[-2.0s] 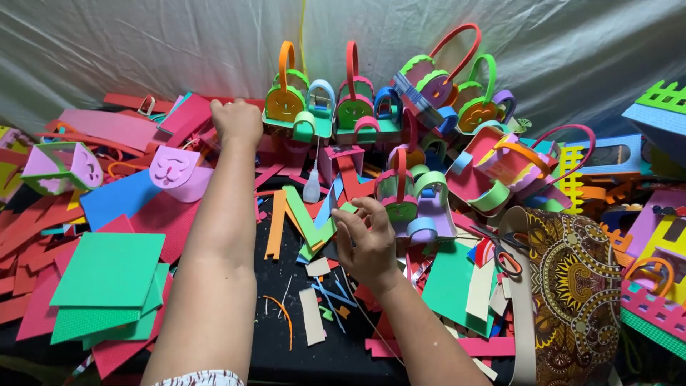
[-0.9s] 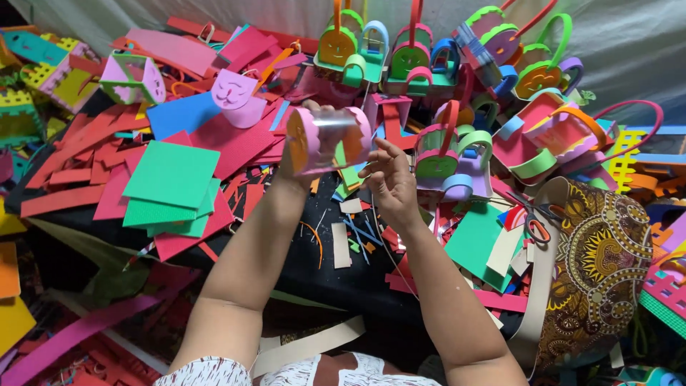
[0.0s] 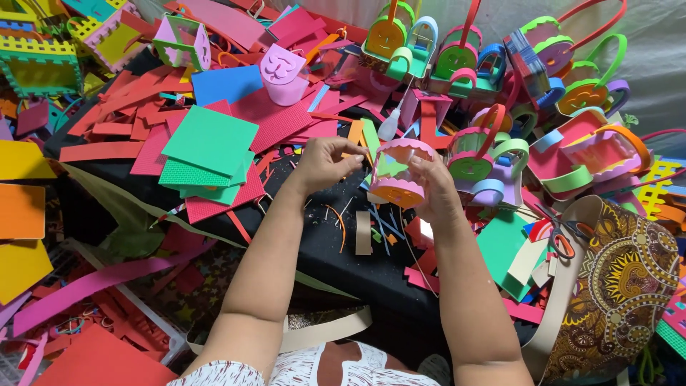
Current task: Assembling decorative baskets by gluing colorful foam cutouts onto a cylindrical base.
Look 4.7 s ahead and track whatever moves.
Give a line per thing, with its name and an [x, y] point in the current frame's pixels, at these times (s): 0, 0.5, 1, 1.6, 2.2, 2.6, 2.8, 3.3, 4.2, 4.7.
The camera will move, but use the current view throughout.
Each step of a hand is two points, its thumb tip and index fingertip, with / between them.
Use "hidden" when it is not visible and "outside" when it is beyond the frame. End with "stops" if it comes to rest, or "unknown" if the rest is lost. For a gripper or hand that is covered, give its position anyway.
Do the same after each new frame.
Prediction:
pink and orange foam basket body with clear window: [403, 173] [406, 171] [405, 168] [405, 166] [408, 166] [389, 213] [388, 256] [408, 172] [385, 147] [385, 147]
green foam square: [210, 140] [202, 132] [169, 90] [133, 60] [206, 121] stops
green foam square: [195, 174] [193, 145] [190, 112] [268, 144] [268, 144] [228, 113] [251, 135] [324, 215] [319, 184] [312, 184]
left hand: [361, 159]/[366, 152] [241, 160]/[205, 127] [145, 90]/[156, 116] [132, 98]/[123, 79] [277, 180]/[260, 148] [213, 139]/[210, 125] [219, 166]/[213, 153] [299, 192]/[308, 179] [284, 169]/[290, 157] [277, 168]/[283, 158]
right hand: [417, 165]/[408, 146] [412, 158]/[417, 147] [413, 157]/[418, 142] [412, 157]/[417, 140] [418, 155]/[424, 142] [395, 206]/[368, 176] [394, 252]/[355, 234] [435, 163]/[447, 138] [368, 212]/[359, 202] [360, 222]/[357, 215]

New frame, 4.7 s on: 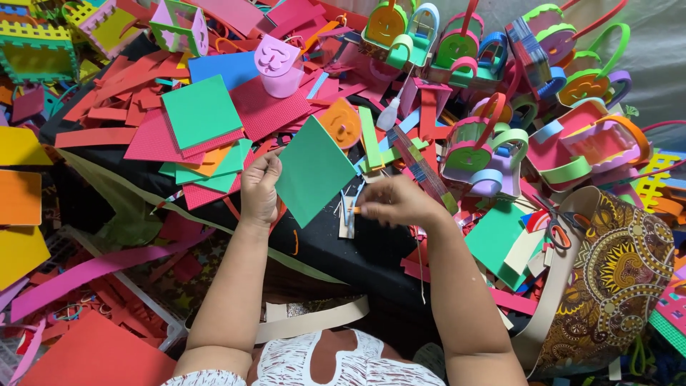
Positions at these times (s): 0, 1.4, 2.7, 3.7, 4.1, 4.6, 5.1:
pink and orange foam basket body with clear window: [339, 125] [368, 94] [351, 82] [385, 102] [334, 70] [332, 72] [328, 74]
green foam square: [312, 172] [355, 205] [355, 205] [355, 205] [355, 205] [343, 206] [371, 204]
small white glue bottle: hidden hidden [447, 185] [443, 181] [413, 179] [385, 204] [429, 188]
lilac foam basket with green face and red handle: [482, 157] [482, 157] [484, 139] [466, 135] stops
clear plastic strip: [422, 168] [422, 168] [422, 168] [422, 168] [409, 120] [387, 142] [387, 142]
left hand: [277, 156]/[283, 146] [363, 119]/[350, 81] [356, 111]/[345, 109] [378, 130]/[374, 124] [319, 90]/[323, 92] [316, 92]/[321, 90] [314, 94]/[318, 93]
right hand: [359, 211]/[357, 204] [494, 147]/[505, 144] [467, 190]/[459, 158] [437, 189]/[438, 170] [410, 185]/[416, 168] [364, 215]/[384, 193] [400, 191]/[419, 169]

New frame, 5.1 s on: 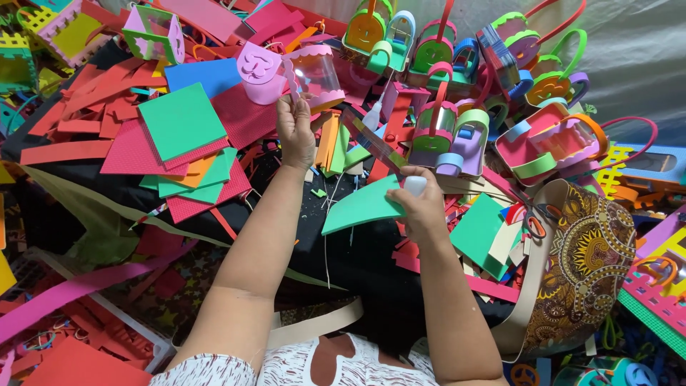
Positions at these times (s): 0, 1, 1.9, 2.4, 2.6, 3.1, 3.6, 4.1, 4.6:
pink and orange foam basket body with clear window: [313, 78] [294, 75] [315, 83] [322, 86] stops
green foam square: [364, 205] [375, 208] [363, 223] [368, 218] [366, 218] [350, 220] [373, 212] [356, 231] [356, 230]
small white glue bottle: [415, 187] [422, 200] [397, 225] [421, 209] [398, 220] [396, 218] [432, 194] [393, 203] [376, 241]
left hand: [299, 98]/[302, 97] [280, 91]/[285, 92] [301, 99]/[304, 100] [303, 100]/[307, 102] [304, 101]/[308, 102] [303, 102]/[307, 103] [302, 100]/[306, 102] [298, 98]/[304, 100] [303, 102]/[307, 104]
right hand: [388, 191]/[405, 169] [393, 197]/[404, 185] [387, 231]/[389, 219] [402, 211]/[414, 210] [374, 234]/[401, 219] [367, 232]/[400, 214] [405, 205]/[425, 187] [377, 217]/[391, 197] [367, 272]/[374, 236]

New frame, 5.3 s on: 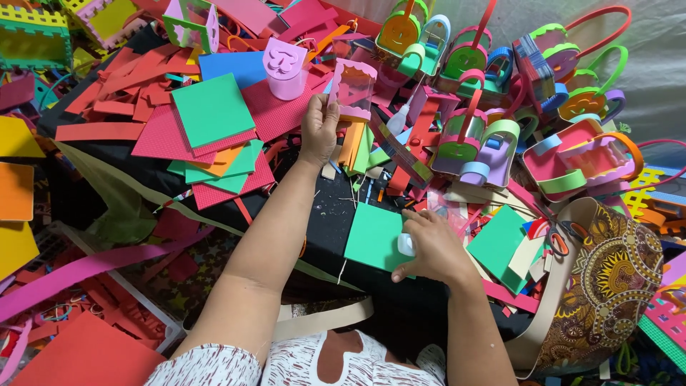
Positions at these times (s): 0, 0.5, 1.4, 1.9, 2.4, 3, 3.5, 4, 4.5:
pink and orange foam basket body with clear window: [353, 90] [352, 89] [383, 112] [422, 127] [430, 140] [369, 109] [402, 154] [360, 98] [360, 102]
small white glue bottle: [406, 244] [409, 235] [482, 153] [452, 168] [457, 170] [460, 155] [489, 133] [540, 161] [457, 193]
left hand: [332, 102]/[336, 103] [332, 102]/[335, 104] [348, 111]/[355, 116] [390, 141]/[390, 137] [375, 168]/[372, 106] [376, 141]/[345, 91] [390, 179]/[387, 133] [364, 127]/[333, 90] [367, 129]/[332, 90]
right hand: [393, 287]/[405, 239] [393, 264]/[407, 226] [472, 145]/[468, 138] [428, 165]/[449, 159] [479, 161]/[449, 129] [468, 146]/[453, 147] [495, 132]/[477, 118] [526, 159]/[525, 154] [465, 190]/[477, 194]

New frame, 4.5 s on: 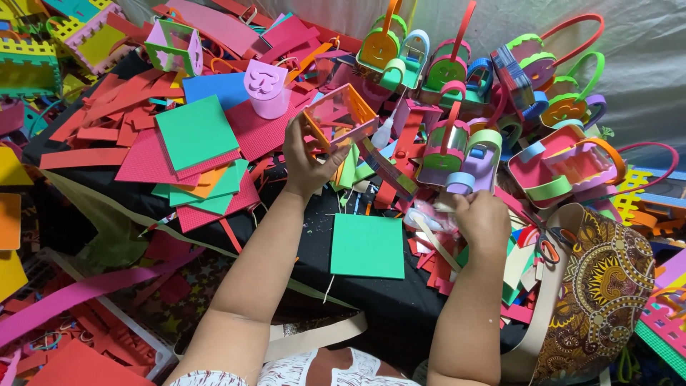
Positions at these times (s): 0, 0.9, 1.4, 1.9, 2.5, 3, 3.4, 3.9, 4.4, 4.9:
pink and orange foam basket body with clear window: [340, 119] [345, 123] [325, 112] [274, 95] [302, 101] [312, 104] [317, 107] [388, 189] [394, 209] [395, 208]
small white glue bottle: [383, 134] [383, 134] [383, 134] [383, 134] hidden hidden hidden [509, 152] [467, 164] [459, 159]
lilac foam basket with green face and red handle: [460, 155] [441, 137] [421, 157] stops
left hand: [348, 146]/[311, 109] [353, 152]/[324, 119] [336, 138]/[299, 105] [295, 121]/[243, 103] [317, 128]/[281, 101] [326, 130]/[286, 95] [328, 134]/[293, 102] [369, 215]/[377, 166] [377, 232]/[388, 179] [378, 239]/[388, 182]
right hand: [452, 200]/[465, 203] [463, 208]/[465, 194] [478, 238]/[474, 224] [455, 212]/[451, 208] [365, 141]/[366, 131] [372, 142]/[374, 144] [362, 128]/[375, 116] [529, 151]/[549, 134] [475, 165]/[497, 142] [467, 162]/[487, 137]

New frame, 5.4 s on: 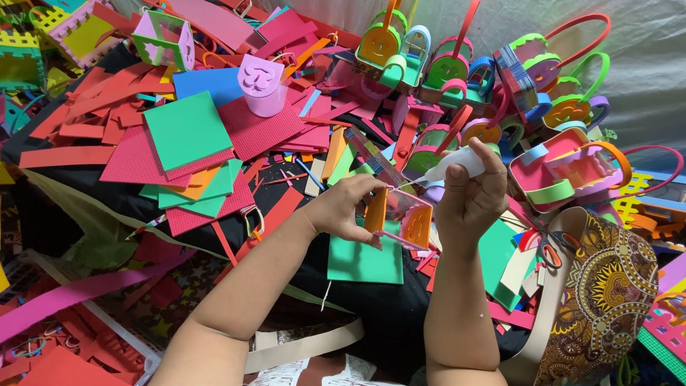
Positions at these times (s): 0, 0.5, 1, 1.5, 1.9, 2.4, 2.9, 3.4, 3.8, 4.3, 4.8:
right hand: [458, 163]/[478, 140] [452, 163]/[472, 141] [453, 163]/[472, 141] [456, 162]/[472, 143] [456, 159]/[474, 138] [463, 165]/[470, 138] [456, 168]/[462, 141] [452, 167]/[460, 140] [449, 168]/[456, 141] [445, 172]/[454, 143] [444, 171]/[453, 142]

